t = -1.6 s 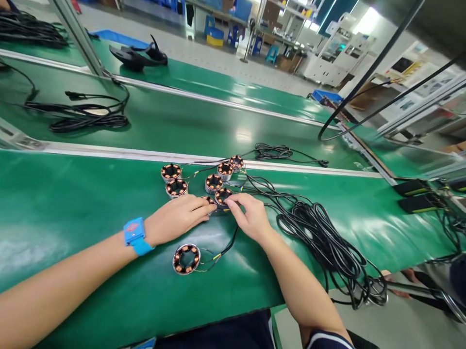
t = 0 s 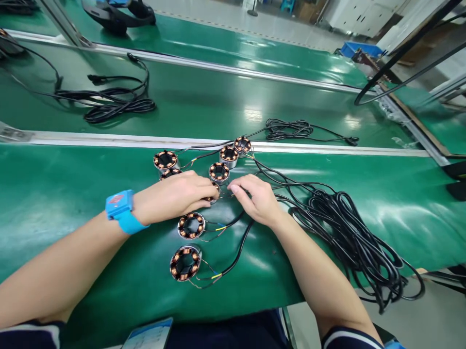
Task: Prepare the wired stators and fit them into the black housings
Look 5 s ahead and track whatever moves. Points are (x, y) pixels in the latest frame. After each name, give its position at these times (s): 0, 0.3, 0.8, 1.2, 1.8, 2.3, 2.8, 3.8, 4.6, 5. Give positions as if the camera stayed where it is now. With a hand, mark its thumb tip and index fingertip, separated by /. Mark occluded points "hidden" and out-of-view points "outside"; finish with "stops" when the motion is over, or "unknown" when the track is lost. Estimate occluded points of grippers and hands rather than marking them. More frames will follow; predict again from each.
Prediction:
copper-wound stator: (213, 192) (212, 192) (199, 209) stops
copper-wound stator: (219, 173) (219, 173) (219, 173) (218, 177) (212, 185) (205, 189) stops
copper-wound stator: (229, 156) (229, 156) (229, 156) (229, 156) (229, 156) (224, 164) (221, 170) (219, 174) stops
copper-wound stator: (243, 145) (243, 145) (243, 145) (243, 145) (243, 145) (243, 145) (243, 145) (237, 154) (229, 161) (229, 161)
left hand: (213, 202)/(218, 200) (205, 198)/(215, 208) (202, 200)/(215, 208) (219, 185)/(218, 182) (220, 183)/(223, 178) (220, 169)/(227, 177) (221, 159)/(233, 163) (238, 160)/(238, 166) (166, 165)/(175, 163) (161, 164)/(174, 165)
right hand: (233, 187)/(228, 192) (233, 188)/(224, 197) (240, 188)/(236, 188) (231, 171)/(228, 183) (241, 167)/(235, 175) (244, 162)/(237, 168) (261, 147)/(255, 152) (254, 154)/(253, 158) (162, 138)/(182, 158) (178, 146)/(178, 150)

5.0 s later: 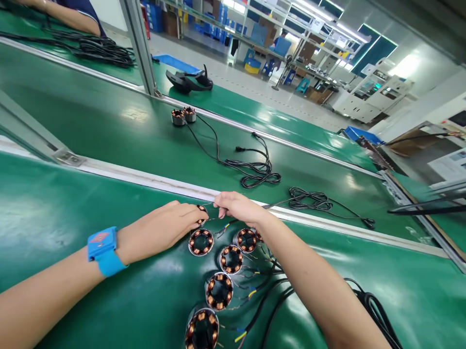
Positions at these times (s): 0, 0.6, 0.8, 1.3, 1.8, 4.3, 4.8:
copper-wound stator: (201, 241) (205, 238) (204, 239) (197, 239) (197, 239) (198, 235) (185, 224)
small coiled black cord: (310, 200) (310, 200) (310, 200) (310, 200) (310, 200) (307, 203) (374, 251)
black cord with stator pair: (257, 174) (257, 174) (257, 174) (257, 174) (275, 165) (233, 192) (233, 192)
left hand: (199, 223)/(207, 222) (204, 250)/(212, 247) (202, 247)/(214, 246) (207, 243)/(214, 235) (200, 225)/(207, 222) (195, 226)/(190, 221) (185, 215)/(181, 215)
right hand: (214, 201)/(215, 207) (212, 213)/(219, 235) (214, 204)/(217, 225) (236, 174)/(245, 158) (239, 148)/(241, 145) (318, 212)/(311, 193) (390, 266)/(389, 258)

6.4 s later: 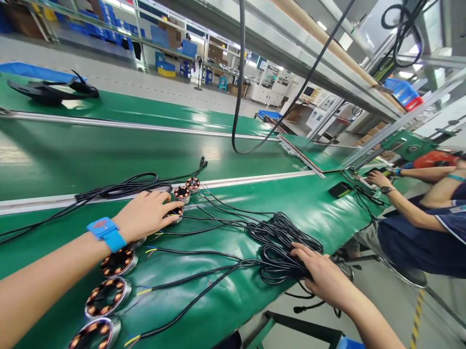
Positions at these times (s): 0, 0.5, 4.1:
copper-wound stator: (95, 335) (95, 335) (158, 257)
copper-wound stator: (108, 297) (108, 297) (149, 238)
left hand: (178, 213)/(182, 204) (175, 213)/(179, 200) (172, 266)/(173, 226)
right hand: (313, 276)/(289, 257) (298, 280)/(291, 231) (235, 239)/(238, 211)

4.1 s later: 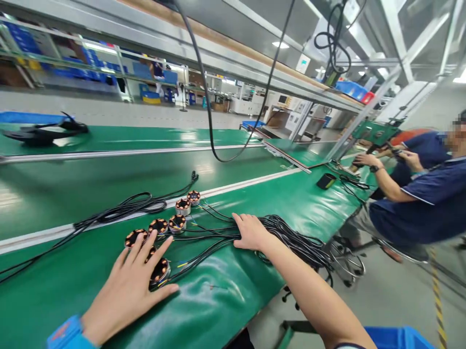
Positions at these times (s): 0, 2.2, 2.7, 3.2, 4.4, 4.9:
copper-wound stator: (158, 271) hidden (194, 246) hidden (182, 294) (184, 297)
copper-wound stator: (148, 255) hidden hidden hidden (199, 241) (199, 241)
copper-wound stator: (136, 238) hidden hidden (185, 214) stops
black housing with yellow label: hidden hidden hidden (155, 264) (177, 301) (174, 306)
black housing with yellow label: hidden hidden hidden (170, 304) (83, 271) (83, 271)

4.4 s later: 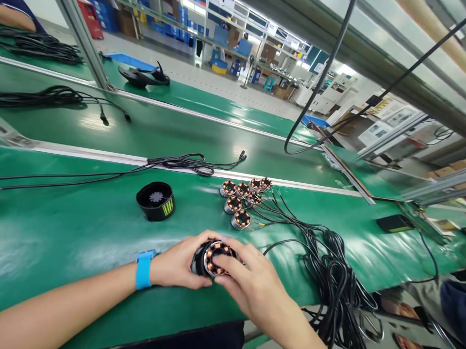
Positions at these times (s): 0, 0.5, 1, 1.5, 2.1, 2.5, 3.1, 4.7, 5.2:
copper-wound stator: (218, 259) (218, 263) (219, 266) (214, 267) (217, 272) stops
copper-wound stator: (241, 220) (241, 220) (241, 220) (241, 220) (243, 222) (238, 226) (233, 233) hidden (235, 233)
black housing with yellow label: (208, 260) (205, 263) (206, 267) (209, 268) (216, 275) stops
black housing with yellow label: (156, 201) (156, 201) (156, 201) (156, 201) (190, 218) (226, 232) (230, 234) hidden (233, 235)
left hand: (210, 279)/(222, 241) (208, 286)/(221, 247) (204, 292)/(221, 251) (209, 296)/(224, 252) (196, 234)/(194, 203) (229, 252)/(238, 220) (231, 253)/(239, 221) unknown
right hand: (219, 272)/(216, 256) (222, 276)/(226, 244) (214, 289)/(225, 252) (211, 299)/(221, 258) (246, 235)/(243, 228) (239, 236)/(237, 225) (225, 247)/(234, 224) unknown

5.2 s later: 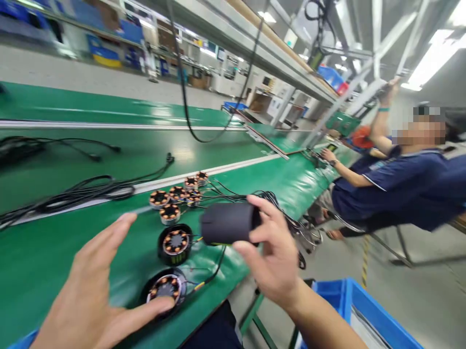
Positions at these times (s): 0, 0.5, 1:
copper-wound stator: (170, 213) (169, 215) (136, 207)
black housing with yellow label: (229, 223) (109, 243) (138, 237)
left hand: (164, 288)/(126, 223) (117, 245)/(100, 229) (144, 248)/(138, 221)
right hand: (234, 245)/(245, 250) (178, 226)/(172, 217) (132, 222)/(129, 213)

